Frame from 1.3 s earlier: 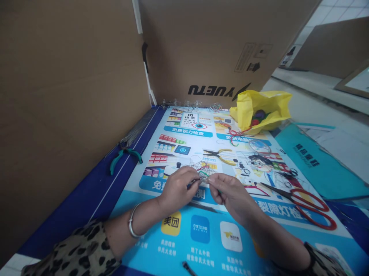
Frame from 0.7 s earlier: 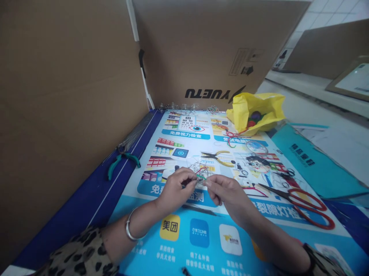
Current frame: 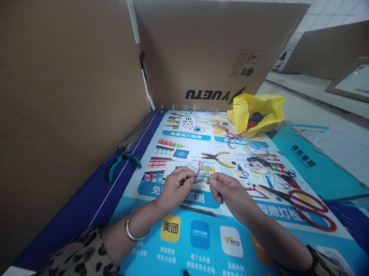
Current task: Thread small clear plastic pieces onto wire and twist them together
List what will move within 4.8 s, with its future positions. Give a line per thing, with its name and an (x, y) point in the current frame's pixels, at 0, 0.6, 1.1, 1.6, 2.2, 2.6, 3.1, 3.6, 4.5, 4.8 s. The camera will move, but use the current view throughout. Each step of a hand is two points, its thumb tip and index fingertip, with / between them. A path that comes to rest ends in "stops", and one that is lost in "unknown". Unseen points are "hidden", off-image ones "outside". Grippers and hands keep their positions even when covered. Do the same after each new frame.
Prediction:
silver wire ornament with red and green strands: (200, 173) (196, 170) (198, 173) (198, 174) (195, 172) stops
left hand: (193, 178)/(198, 179) (188, 175)/(196, 173) (187, 181)/(198, 177) (196, 184)/(205, 181) (194, 185)/(199, 185) (195, 187)/(200, 189) (195, 185)/(195, 188) (197, 185)/(195, 189) (193, 178)/(192, 183) (196, 180)/(196, 185)
right hand: (210, 179)/(210, 186) (212, 179)/(210, 184) (211, 184)/(210, 189) (208, 181)/(207, 186) (205, 184)/(207, 195) (204, 189)/(203, 194) (217, 174)/(212, 173) (212, 178)/(212, 187) (214, 174)/(217, 182) (207, 187)/(204, 188)

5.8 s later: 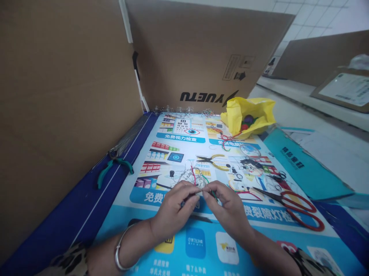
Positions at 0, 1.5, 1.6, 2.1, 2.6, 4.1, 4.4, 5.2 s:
silver wire ornament with red and green strands: (196, 182) (191, 178) (191, 178) (190, 176) (193, 174) (191, 162) (191, 165) (192, 167)
left hand: (196, 197)/(204, 192) (194, 187)/(189, 183) (193, 187)/(189, 183) (188, 187)/(190, 182) (191, 177)/(190, 176) (192, 165)/(193, 165) (188, 167)/(194, 162) (189, 169)/(197, 168)
right hand: (205, 191)/(204, 196) (201, 189)/(193, 184) (200, 191)/(192, 185) (198, 191)/(191, 184) (204, 185)/(200, 173) (197, 166)/(194, 169) (196, 167)/(194, 170) (199, 168)/(197, 168)

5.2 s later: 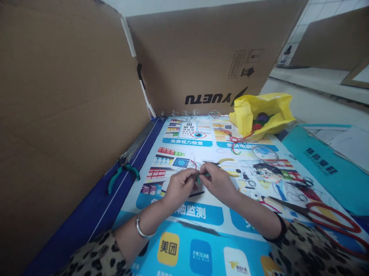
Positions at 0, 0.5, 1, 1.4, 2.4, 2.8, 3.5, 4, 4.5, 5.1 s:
left hand: (193, 176)/(201, 175) (193, 178)/(199, 178) (193, 172)/(192, 177) (195, 174)/(192, 179) (185, 173)/(188, 167) (187, 178)/(191, 170) (189, 184)/(193, 172) (193, 185)/(201, 176) (193, 187)/(200, 184) (196, 181)/(196, 181)
right hand: (203, 174)/(201, 175) (203, 176)/(199, 175) (205, 174)/(196, 169) (197, 175)/(205, 182) (197, 173)/(198, 175) (198, 176)/(196, 177) (199, 178)/(194, 180) (201, 179)/(197, 180) (202, 178)/(202, 179) (203, 178)/(201, 179)

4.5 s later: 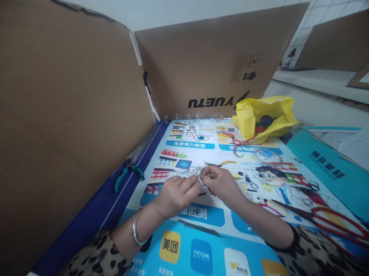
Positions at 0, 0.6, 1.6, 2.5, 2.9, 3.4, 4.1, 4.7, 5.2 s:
left hand: (193, 187)/(200, 184) (197, 182)/(197, 181) (193, 180)/(196, 179) (191, 188)/(198, 180) (191, 184)/(199, 182) (191, 183)/(198, 179) (191, 181)/(195, 177) (192, 179)/(193, 175) (190, 177)/(188, 171)
right hand: (203, 178)/(203, 180) (204, 179)/(202, 180) (200, 176)/(198, 179) (200, 172)/(201, 175) (199, 172)/(199, 175) (204, 180)/(201, 176) (207, 189)/(203, 191) (207, 192)/(203, 191) (207, 195)/(204, 199)

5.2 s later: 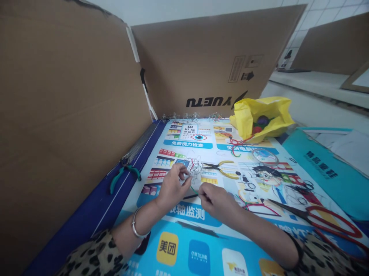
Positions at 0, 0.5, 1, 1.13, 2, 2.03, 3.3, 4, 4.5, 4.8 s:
silver wire ornament with red and green strands: (194, 170) (195, 170) (196, 171) (197, 172) (199, 172) (200, 172) (205, 171) (204, 173) (203, 176) (202, 176)
left hand: (188, 178)/(186, 171) (190, 179)/(188, 173) (192, 182)/(192, 177) (192, 183)/(193, 178) (193, 184)/(195, 183) (194, 185)/(196, 184) (193, 179)/(193, 178) (199, 190)/(203, 187) (198, 187)/(196, 178) (201, 187)/(196, 179)
right hand: (205, 196)/(202, 199) (204, 189)/(198, 191) (205, 185)/(199, 179) (204, 185)/(198, 179) (208, 184)/(203, 186) (208, 184)/(203, 186) (210, 187)/(204, 188) (206, 183)/(208, 183) (203, 186)/(208, 185) (203, 189)/(207, 188)

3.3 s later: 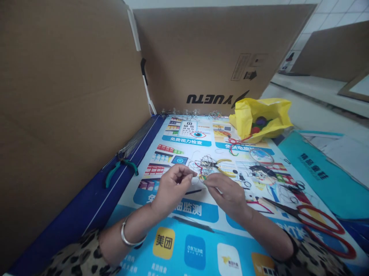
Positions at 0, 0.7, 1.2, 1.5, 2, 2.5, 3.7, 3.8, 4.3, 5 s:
silver wire ornament with red and green strands: (205, 168) (203, 170) (202, 173) (201, 173) (201, 173) (199, 174) (201, 173) (201, 174) (199, 175) (197, 176)
left hand: (192, 176)/(193, 175) (198, 186)/(202, 184) (197, 183)/(195, 174) (200, 183)/(195, 176) (198, 183)/(193, 180) (196, 184)/(194, 177) (192, 182)/(200, 179) (193, 183)/(200, 178) (193, 183)/(198, 178) (188, 180)/(194, 177)
right hand: (209, 184)/(203, 185) (206, 180)/(207, 181) (203, 183)/(207, 182) (202, 186)/(206, 185) (201, 186)/(202, 184) (202, 184)/(198, 185) (202, 182)/(198, 184) (201, 183)/(197, 184) (201, 182)/(199, 187) (201, 181)/(199, 178)

